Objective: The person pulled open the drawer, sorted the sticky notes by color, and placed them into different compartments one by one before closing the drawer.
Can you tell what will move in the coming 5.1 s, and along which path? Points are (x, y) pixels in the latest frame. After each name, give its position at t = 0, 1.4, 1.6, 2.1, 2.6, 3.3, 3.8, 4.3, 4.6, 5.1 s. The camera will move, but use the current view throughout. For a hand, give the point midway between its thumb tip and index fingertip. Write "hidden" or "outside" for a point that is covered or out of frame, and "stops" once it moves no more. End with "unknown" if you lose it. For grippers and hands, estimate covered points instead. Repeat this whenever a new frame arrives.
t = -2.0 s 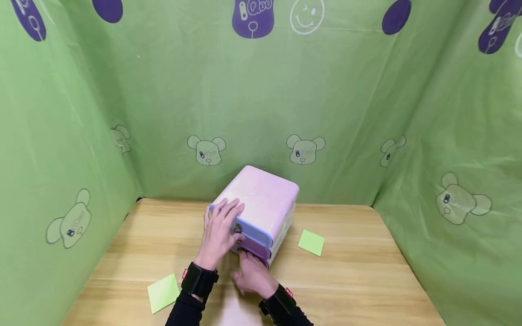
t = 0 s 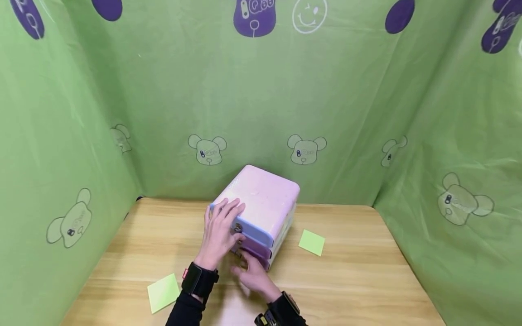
purple plastic drawer: (259, 262) (257, 261) (257, 261) (257, 261) (249, 257) (245, 265) (240, 268) (239, 270) stops
right hand: (248, 257) (248, 264) (248, 266) (247, 267) (245, 271) (235, 288) (232, 301) unknown

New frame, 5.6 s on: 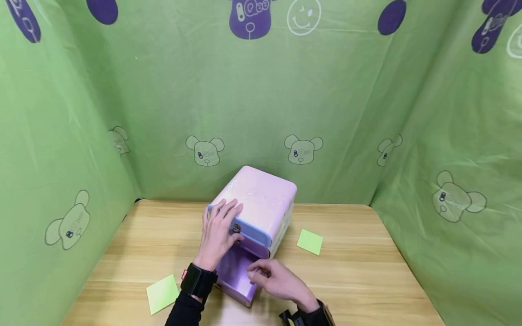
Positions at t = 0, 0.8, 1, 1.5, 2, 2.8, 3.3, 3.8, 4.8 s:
right hand: (260, 272) (298, 256) (304, 253) (313, 242) (317, 238) (322, 232) (324, 229) (322, 231) (325, 240)

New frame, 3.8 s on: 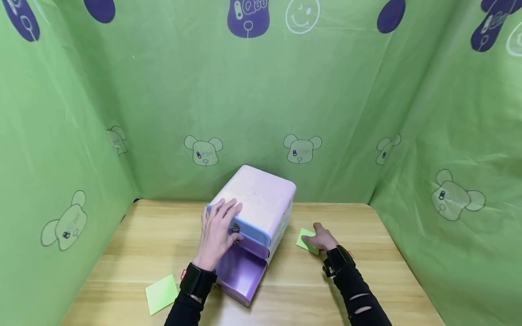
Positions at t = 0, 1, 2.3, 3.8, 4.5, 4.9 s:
green sticky note pad: (308, 241) (308, 242) (303, 252) (296, 256) (292, 259) (288, 263)
right hand: (322, 230) (324, 239) (324, 246) (314, 253) (313, 256) (311, 261)

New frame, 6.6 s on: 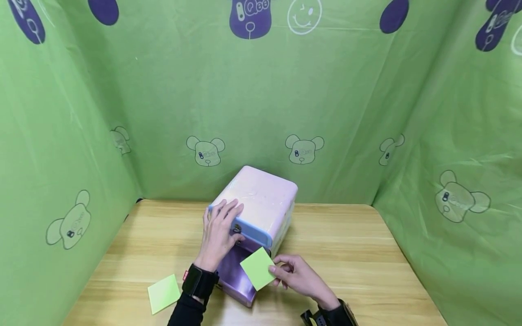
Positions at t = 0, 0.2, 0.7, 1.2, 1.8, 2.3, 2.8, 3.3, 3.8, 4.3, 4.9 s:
green sticky note pad: (260, 269) (256, 267) (252, 262) (247, 262) (242, 270) (241, 275) (239, 277) stops
right hand: (281, 270) (278, 268) (273, 265) (269, 265) (263, 270) (262, 273) (261, 276) (261, 280) (258, 279) (258, 275) (259, 271)

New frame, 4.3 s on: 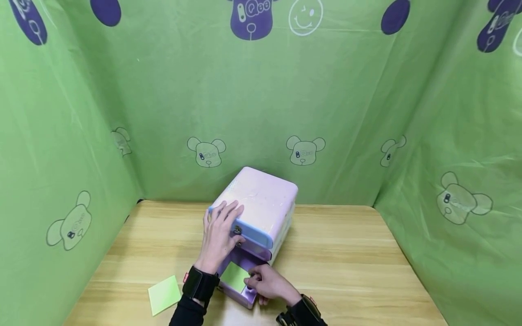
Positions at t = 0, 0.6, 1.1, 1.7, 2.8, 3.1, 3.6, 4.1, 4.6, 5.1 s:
right hand: (259, 276) (259, 273) (262, 261) (282, 240) (274, 227) stops

